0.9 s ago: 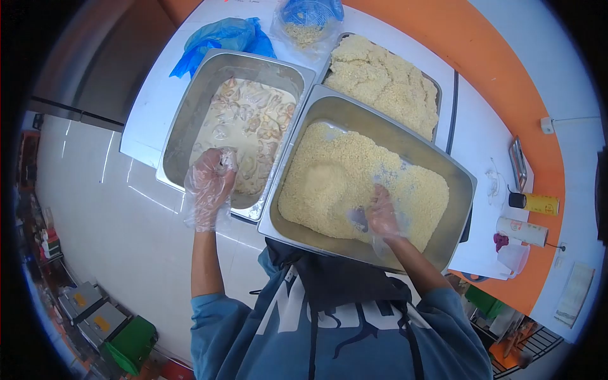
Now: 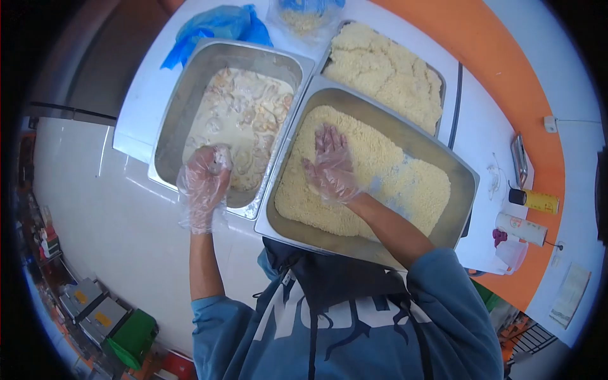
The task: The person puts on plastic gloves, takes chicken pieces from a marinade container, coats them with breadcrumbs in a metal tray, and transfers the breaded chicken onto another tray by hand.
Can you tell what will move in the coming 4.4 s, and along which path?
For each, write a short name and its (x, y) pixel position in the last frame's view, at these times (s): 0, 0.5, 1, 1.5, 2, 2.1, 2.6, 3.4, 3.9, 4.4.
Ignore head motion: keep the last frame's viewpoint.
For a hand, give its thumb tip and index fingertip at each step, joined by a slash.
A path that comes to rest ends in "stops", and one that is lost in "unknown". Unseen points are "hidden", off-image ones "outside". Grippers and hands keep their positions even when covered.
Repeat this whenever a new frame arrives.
right hand: (303, 163)/(319, 130) (379, 173)/(373, 154) (338, 203)/(329, 192) (313, 188)/(321, 155) (320, 161)/(326, 131) (318, 144)/(317, 122) (328, 143)/(332, 124) (335, 178)/(347, 149) (308, 173)/(311, 145) (336, 177)/(331, 150)

